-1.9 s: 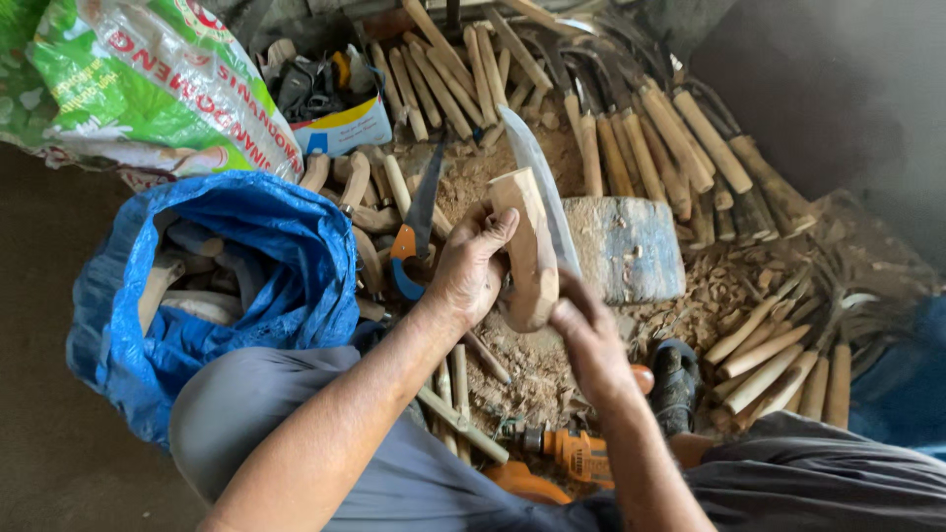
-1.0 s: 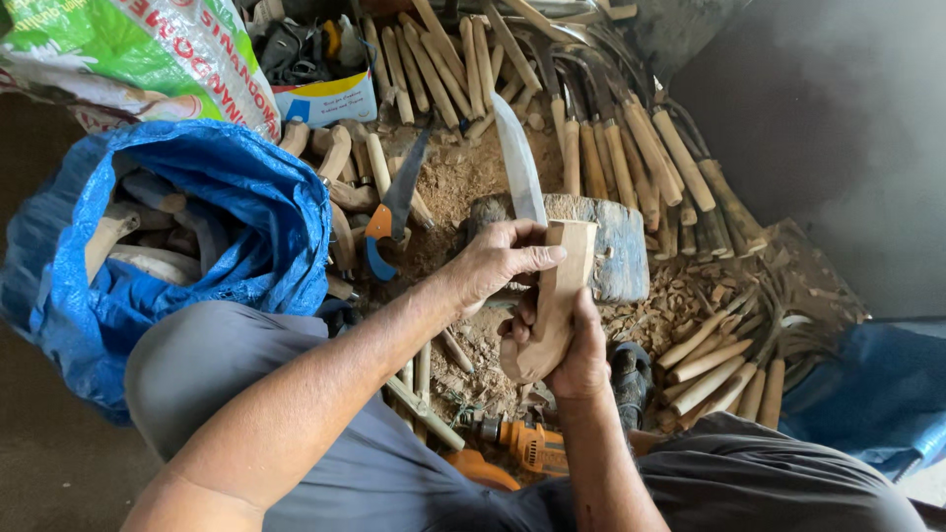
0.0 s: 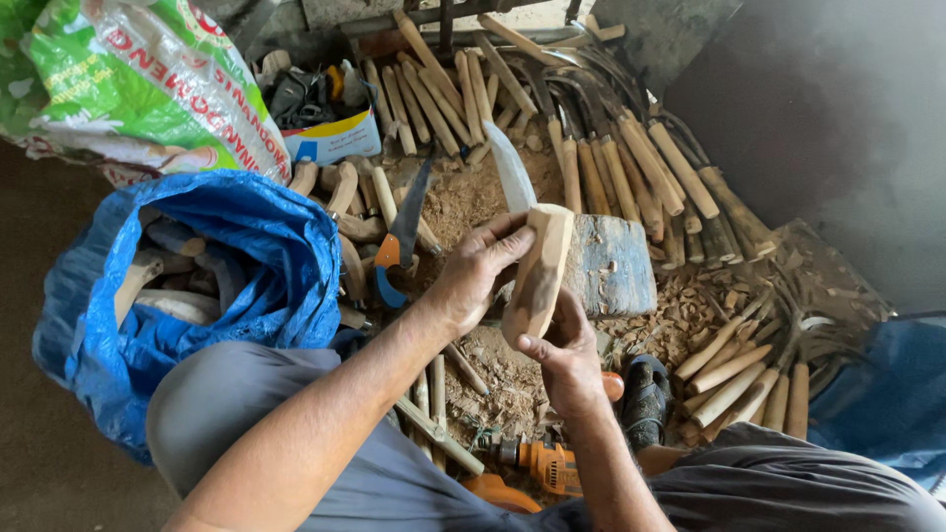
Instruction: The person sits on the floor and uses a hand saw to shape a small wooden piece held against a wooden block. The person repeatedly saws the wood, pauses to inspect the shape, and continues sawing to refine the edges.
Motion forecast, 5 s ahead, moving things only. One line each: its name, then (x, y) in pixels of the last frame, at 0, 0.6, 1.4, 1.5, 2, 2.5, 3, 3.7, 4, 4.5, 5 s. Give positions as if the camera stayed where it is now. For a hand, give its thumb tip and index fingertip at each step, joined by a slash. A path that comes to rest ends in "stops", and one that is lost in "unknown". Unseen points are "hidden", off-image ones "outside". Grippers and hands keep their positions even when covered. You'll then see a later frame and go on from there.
carved wooden handle blank: (538, 276) (541, 270) (544, 276) (550, 279) (566, 272) (563, 259) (529, 227) (525, 225) (538, 227) (541, 230) (546, 241)
left hand: (531, 240)/(545, 223) (526, 254)/(542, 219) (518, 265)/(540, 235) (522, 267)/(543, 240) (537, 279)/(553, 244) (540, 295)/(541, 249) (527, 271)/(516, 224) (522, 263)/(511, 220) (529, 271)/(517, 224) (532, 276)/(521, 227) (534, 287)/(530, 237)
right hand: (518, 345)/(544, 282) (538, 342)/(547, 288) (535, 333)/(546, 290) (538, 333)/(550, 290) (548, 322)/(574, 288) (558, 323)/(570, 287) (586, 305)/(576, 273) (575, 309)/(573, 279) (568, 308)/(568, 276) (569, 307)/(570, 277) (550, 315)/(563, 277)

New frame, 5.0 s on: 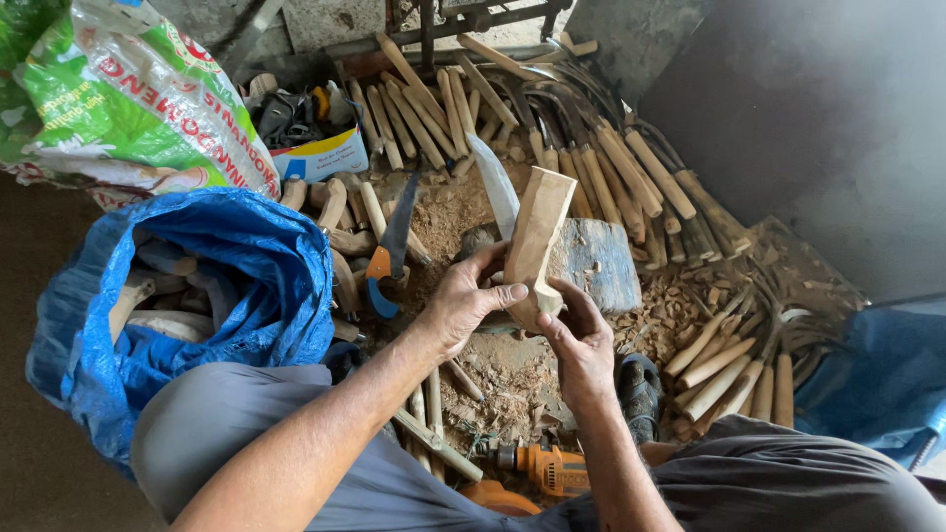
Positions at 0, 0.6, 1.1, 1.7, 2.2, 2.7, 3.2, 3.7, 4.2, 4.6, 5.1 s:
carved wooden handle blank: (535, 248) (537, 259) (516, 267) (518, 274) (513, 282) (522, 283) stops
left hand: (525, 291)/(521, 246) (535, 293)/(527, 237) (529, 289)/(511, 239) (528, 289)/(517, 238) (497, 286)/(522, 244) (516, 287)/(528, 252) (531, 294)/(526, 240) (521, 266)/(525, 251) (511, 259)/(520, 240) stops
right hand: (544, 319)/(555, 282) (542, 330)/(564, 292) (521, 337)/(549, 307) (508, 353)/(536, 327) (521, 339)/(528, 299) (525, 343)/(537, 303) (528, 346)/(547, 304) (533, 339)/(543, 302) (552, 323)/(541, 299) stops

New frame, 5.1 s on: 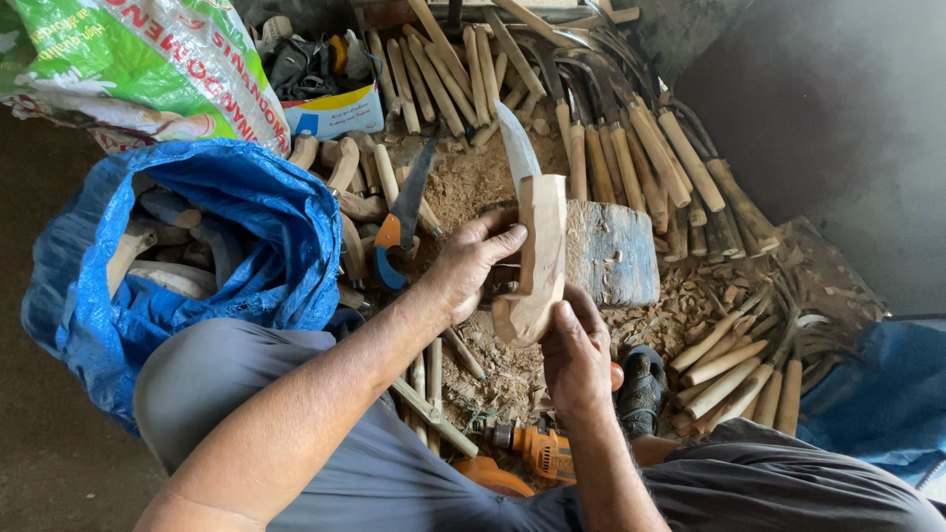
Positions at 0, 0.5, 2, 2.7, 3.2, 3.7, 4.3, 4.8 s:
carved wooden handle blank: (540, 263) (544, 267) (488, 215) (511, 239) (512, 239) (520, 227) (511, 226) (534, 206)
machete with orange handle: (522, 161) (522, 161) (572, 242) (584, 221) (544, 229) (643, 218) stops
left hand: (521, 232)/(532, 218) (526, 239)/(536, 223) (475, 195)/(471, 188) (510, 255)/(502, 216) (522, 253)/(524, 213) (524, 250)/(524, 223) (515, 242)/(513, 219) (535, 238)/(538, 223)
right hand: (565, 305)/(552, 280) (572, 307)/(558, 281) (555, 340)/(567, 330) (560, 341)/(580, 333) (539, 352)/(550, 342) (585, 341)/(610, 340) (569, 331)/(585, 332) (584, 337)/(597, 335)

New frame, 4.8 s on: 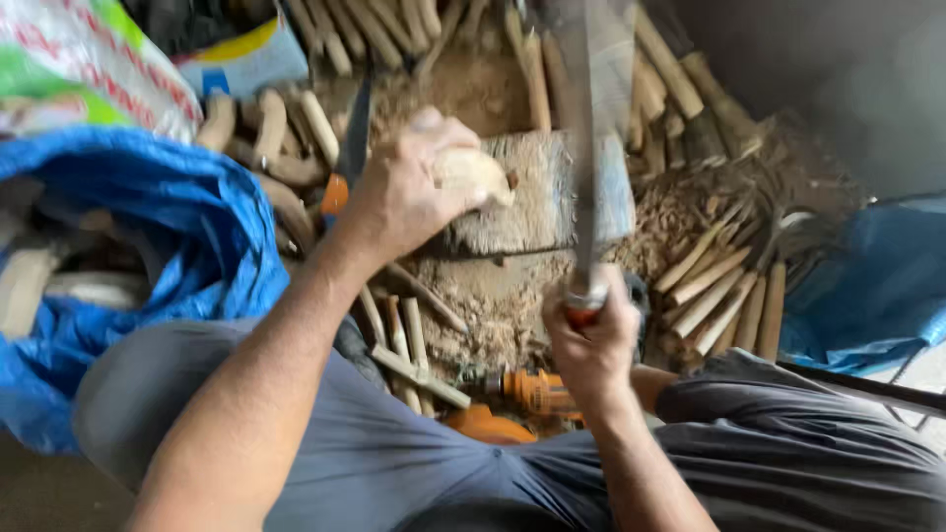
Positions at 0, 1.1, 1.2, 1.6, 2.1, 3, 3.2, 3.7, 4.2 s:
carved wooden handle blank: (470, 174) (469, 199) (468, 218) (480, 223) (492, 210) (468, 222) (473, 226) (475, 257) (479, 249)
machete with orange handle: (594, 163) (580, 164) (650, 181) (516, 178) (525, 177) (535, 175) (512, 189) (502, 214) (511, 197)
left hand: (479, 212)/(479, 194) (483, 216)/(480, 188) (474, 229)/(472, 197) (501, 233)/(501, 183) (501, 246)/(510, 233) (460, 255)/(460, 216) (471, 260)/(479, 210) (483, 251)/(499, 219) (480, 256)/(494, 213)
right hand: (554, 305)/(567, 303) (557, 309)/(570, 307) (557, 322)/(571, 321) (532, 326)/(535, 320) (527, 344)/(529, 336) (530, 314)/(536, 313) (522, 328)/(527, 314) (520, 333)/(524, 324) (530, 325)/(528, 314)

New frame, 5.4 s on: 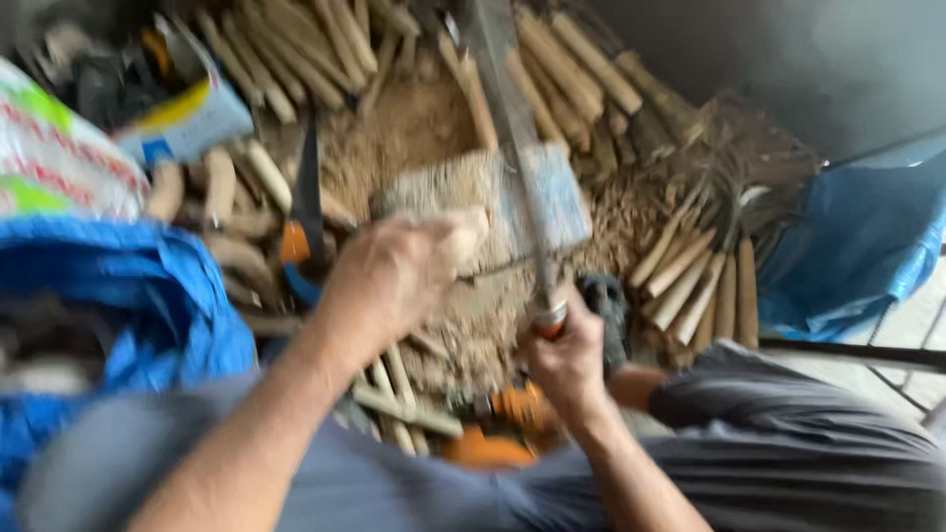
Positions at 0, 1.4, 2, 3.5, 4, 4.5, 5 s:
carved wooden handle blank: (458, 239) (442, 213) (430, 207) (440, 220) (441, 197) (443, 207) (447, 223)
machete with orange handle: (520, 160) (476, 150) (436, 145) (455, 151) (463, 147) (465, 156) (477, 154)
left hand: (460, 236)/(469, 208) (438, 244)/(429, 190) (445, 234)/(430, 194) (451, 227)/(445, 224) (453, 235)/(438, 213) (469, 237)/(445, 209) (472, 234)/(459, 184)
right hand: (534, 302)/(546, 306) (506, 305)/(523, 302) (493, 303)/(505, 291) (505, 313)/(515, 304) (505, 320)/(516, 310) (510, 329)/(518, 319) (509, 318)/(521, 314)

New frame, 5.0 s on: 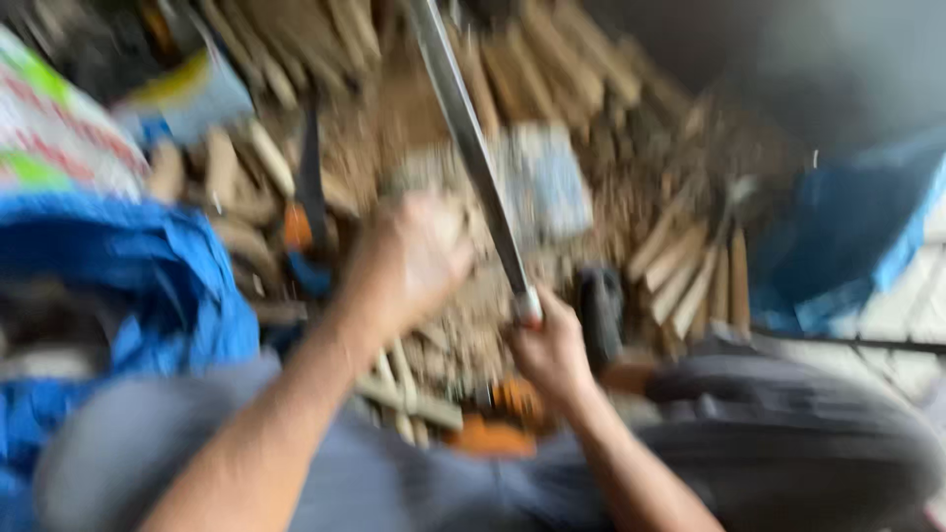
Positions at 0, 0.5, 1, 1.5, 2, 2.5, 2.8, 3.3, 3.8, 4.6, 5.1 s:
carved wooden handle blank: (448, 222) (453, 199) (452, 217) (464, 240) (463, 246) (463, 224) (447, 228) (462, 203) (472, 238) (433, 210) (410, 172)
machete with orange handle: (476, 157) (486, 149) (484, 163) (485, 175) (487, 169) (489, 158) (482, 152) (503, 145) (497, 165) (503, 151) (462, 146)
left hand: (472, 232)/(459, 184) (470, 226)/(458, 187) (463, 231)/(447, 180) (477, 250)/(460, 182) (468, 258)/(453, 191) (482, 249)/(460, 185) (462, 244)/(438, 188) (467, 271)/(443, 200) (482, 246)/(466, 179) (435, 246)/(417, 189) (421, 192)/(389, 129)
right hand: (507, 316)/(518, 311) (501, 319)/(506, 313) (495, 305)/(501, 294) (503, 309)/(509, 299) (496, 310)/(498, 297) (503, 307)/(507, 287) (509, 298)/(515, 290) (503, 313)/(510, 304) (514, 292)/(513, 289) (506, 303)/(514, 294) (507, 300)/(517, 300)

